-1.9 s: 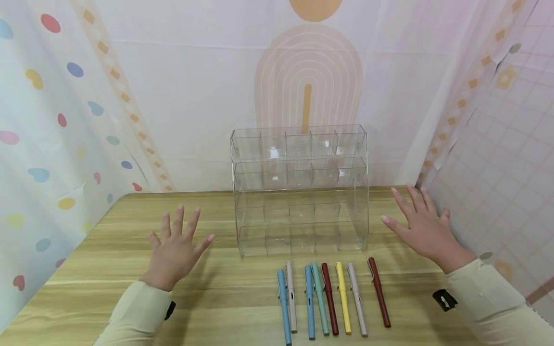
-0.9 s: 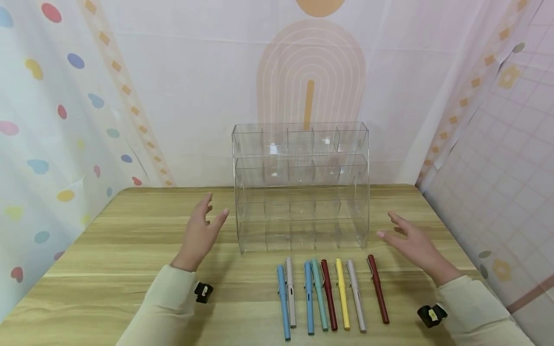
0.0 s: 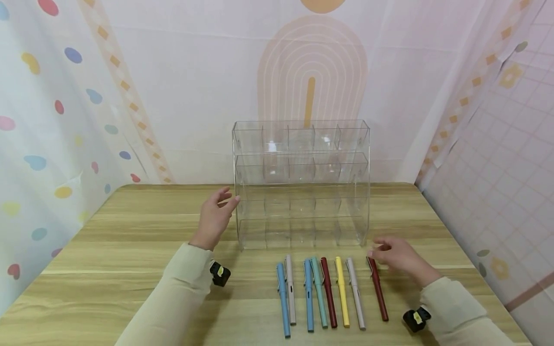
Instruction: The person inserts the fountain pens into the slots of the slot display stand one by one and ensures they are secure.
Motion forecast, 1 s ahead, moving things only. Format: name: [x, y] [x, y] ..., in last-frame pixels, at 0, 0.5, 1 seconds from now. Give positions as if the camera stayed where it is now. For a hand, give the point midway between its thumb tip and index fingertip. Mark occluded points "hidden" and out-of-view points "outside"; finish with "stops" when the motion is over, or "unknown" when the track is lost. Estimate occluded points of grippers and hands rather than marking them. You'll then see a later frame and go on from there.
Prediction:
right hand: [357, 246] [353, 253] [352, 259]

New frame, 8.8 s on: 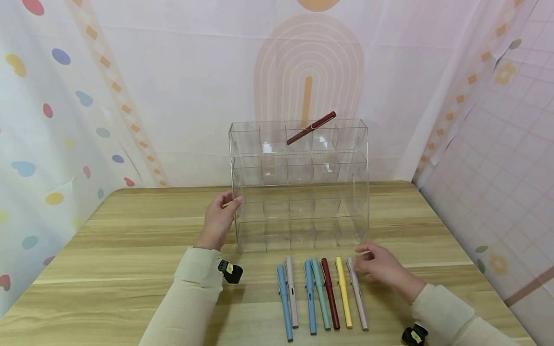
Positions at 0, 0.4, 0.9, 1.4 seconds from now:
right hand: [341, 255] [334, 262] [333, 266] [337, 263]

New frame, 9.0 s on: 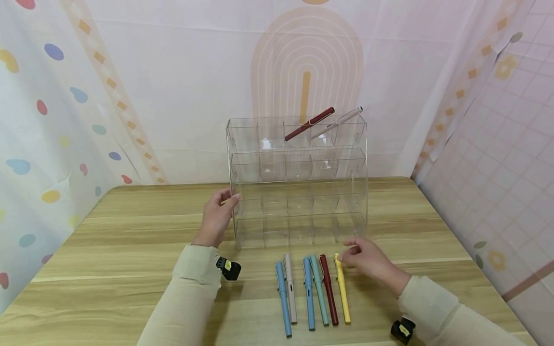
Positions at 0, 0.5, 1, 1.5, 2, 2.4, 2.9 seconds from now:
yellow fountain pen: [343, 288] [343, 288] [342, 288] [346, 288] [349, 278] [349, 255] [346, 220]

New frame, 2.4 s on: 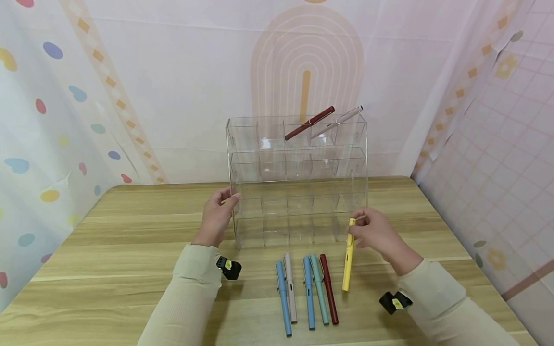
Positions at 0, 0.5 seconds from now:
yellow fountain pen: [349, 255] [346, 219]
right hand: [335, 223] [345, 194]

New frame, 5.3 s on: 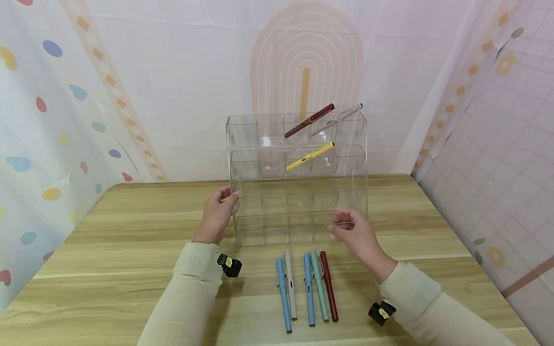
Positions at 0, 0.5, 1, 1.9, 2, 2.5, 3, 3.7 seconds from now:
dark red fountain pen: [329, 285] [329, 285] [329, 286] [333, 285] [333, 285] [338, 283] [341, 258] [355, 205]
right hand: [319, 220] [312, 244] [308, 255] [308, 259] [308, 258] [313, 252] [324, 227] [348, 180]

